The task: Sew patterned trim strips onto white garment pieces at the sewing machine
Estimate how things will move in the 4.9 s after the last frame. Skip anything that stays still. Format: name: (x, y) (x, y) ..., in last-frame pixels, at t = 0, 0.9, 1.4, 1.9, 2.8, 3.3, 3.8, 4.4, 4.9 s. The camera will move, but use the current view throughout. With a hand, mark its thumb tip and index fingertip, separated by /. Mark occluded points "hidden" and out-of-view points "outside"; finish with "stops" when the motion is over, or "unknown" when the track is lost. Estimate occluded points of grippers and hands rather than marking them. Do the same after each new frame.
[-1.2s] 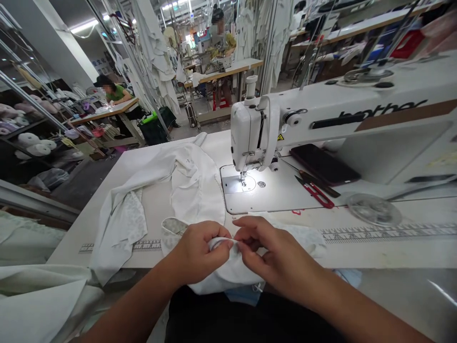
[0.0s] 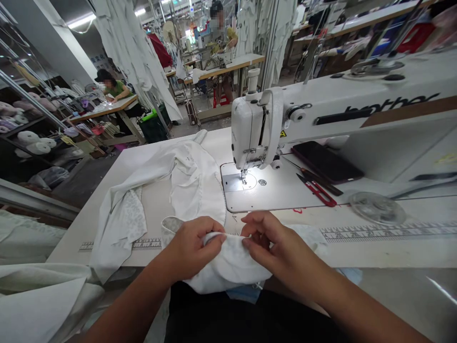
white garment with patterned trim: (225, 259) (229, 269) (229, 270) (230, 273) (232, 274) (233, 276) (234, 271) stops
left hand: (219, 235)/(223, 239) (231, 250)/(224, 225) (233, 250)/(222, 226) (235, 253)/(224, 228) (237, 253)/(226, 231) (236, 253)/(228, 232) (238, 250)/(223, 230) (235, 251)/(226, 237) (236, 251)/(224, 236)
right hand: (246, 240)/(242, 223) (244, 244)/(235, 233) (245, 247)/(244, 242) (245, 248)/(247, 242) (247, 248)/(249, 243) (248, 248)/(251, 245) (249, 242)/(253, 239) (248, 247)/(250, 240) (247, 246)/(249, 238)

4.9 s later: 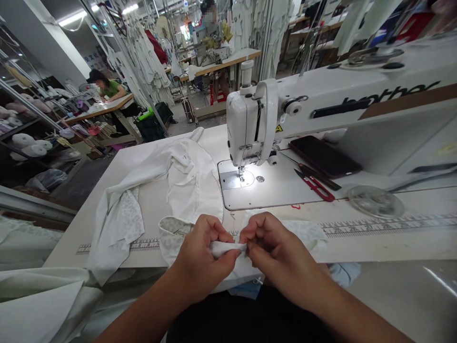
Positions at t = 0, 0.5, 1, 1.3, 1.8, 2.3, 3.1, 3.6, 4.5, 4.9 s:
left hand: (234, 250)/(222, 235) (233, 248)/(218, 226) (234, 245)/(218, 220) (232, 244)/(218, 220) (233, 247)/(220, 222) (232, 244)/(216, 221) (231, 241)/(214, 221) (232, 244)/(215, 223) (233, 242)/(218, 224) (236, 248)/(223, 228)
right hand: (245, 245)/(246, 236) (247, 239)/(246, 226) (246, 238)/(245, 226) (245, 245)/(240, 233) (250, 249)/(239, 254) (247, 247)/(237, 250) (251, 243)/(247, 245) (248, 243)/(252, 261) (252, 242)/(244, 246) (258, 252)/(248, 264)

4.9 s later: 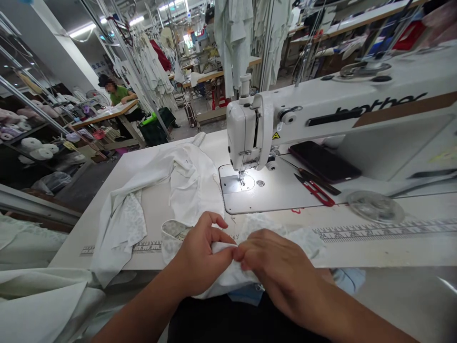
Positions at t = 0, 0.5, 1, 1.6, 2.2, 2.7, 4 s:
white garment with patterned trim: (230, 272) (228, 258) (224, 267) (230, 269) (231, 273) (232, 269) (226, 265)
left hand: (236, 251)/(224, 232) (220, 236)/(213, 229) (222, 247)/(221, 238) (219, 251)/(226, 260) (222, 252)/(226, 261) (221, 249)/(225, 262) (216, 245)/(220, 255)
right hand: (257, 255)/(247, 267) (290, 221)/(282, 217) (248, 243)/(240, 247) (257, 263)/(249, 263) (245, 254)/(232, 235) (246, 250)/(235, 233) (262, 252)/(264, 258)

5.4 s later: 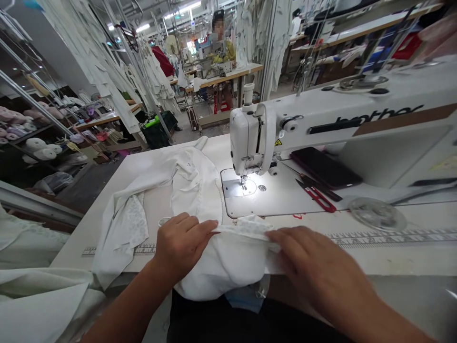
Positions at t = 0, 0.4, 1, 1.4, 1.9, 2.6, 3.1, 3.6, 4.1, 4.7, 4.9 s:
white garment with patterned trim: (221, 257) (226, 260) (219, 256) (225, 261) (224, 259) (239, 270) (231, 265) (233, 280) stops
left hand: (212, 228)/(217, 225) (221, 233)/(227, 233) (211, 232)/(215, 232) (219, 230)/(220, 239) (223, 233)/(232, 227) (254, 252)/(264, 231) (230, 245)/(229, 248) (241, 254)/(239, 257) (243, 256)/(243, 258) stops
right hand: (281, 246)/(263, 234) (267, 243)/(258, 230) (301, 223)/(300, 232) (250, 245)/(241, 229) (270, 234)/(263, 240) (292, 240)/(280, 240) (295, 232)/(288, 235) (255, 248)/(235, 226) (255, 249)/(249, 234) (257, 251)/(251, 241) (258, 250)/(255, 247)

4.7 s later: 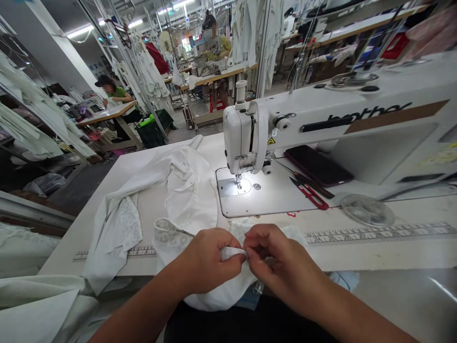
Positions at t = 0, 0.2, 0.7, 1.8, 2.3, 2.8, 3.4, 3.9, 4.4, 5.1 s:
white garment with patterned trim: (228, 283) (229, 285) (229, 286) (229, 271) (230, 277) (220, 261) (224, 269) (232, 269) (239, 276) (237, 274)
left hand: (238, 257)/(238, 260) (239, 258)/(240, 260) (240, 258)/(241, 259) (232, 251)/(228, 257) (238, 255)/(234, 262) (216, 242)/(216, 250) (224, 246)/(225, 243) (224, 245)/(230, 258) (229, 255)/(233, 269) (230, 252)/(231, 266)
right hand: (252, 251)/(246, 242) (253, 250)/(249, 247) (254, 251)/(251, 251) (275, 248)/(275, 244) (263, 253)/(252, 263) (316, 230)/(317, 239) (247, 242)/(244, 250) (266, 252)/(252, 252) (255, 257)/(246, 251) (252, 252)/(247, 247)

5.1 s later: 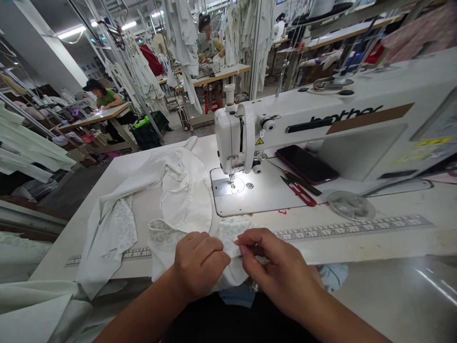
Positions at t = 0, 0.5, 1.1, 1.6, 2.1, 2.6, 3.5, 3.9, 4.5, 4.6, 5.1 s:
white garment with patterned trim: (230, 270) (230, 269) (227, 271) (220, 257) (217, 259) (219, 261) (220, 276) (219, 279) (219, 278) stops
left hand: (223, 249)/(224, 263) (222, 244)/(223, 261) (226, 245)/(226, 253) (215, 229)/(217, 230) (202, 235)/(207, 233) (209, 240)/(215, 239) (231, 252)/(229, 253) (233, 254)/(232, 255) (235, 254)/(232, 255) (233, 253)/(232, 255) (230, 252)/(228, 254)
right hand: (244, 248)/(240, 244) (248, 247)/(241, 244) (256, 251)/(252, 263) (252, 257)/(255, 242) (255, 253)/(248, 255) (270, 251)/(260, 252) (248, 249)/(240, 248) (246, 252)/(242, 252) (248, 252)/(246, 251) (247, 251)/(245, 250) (249, 250)/(248, 248)

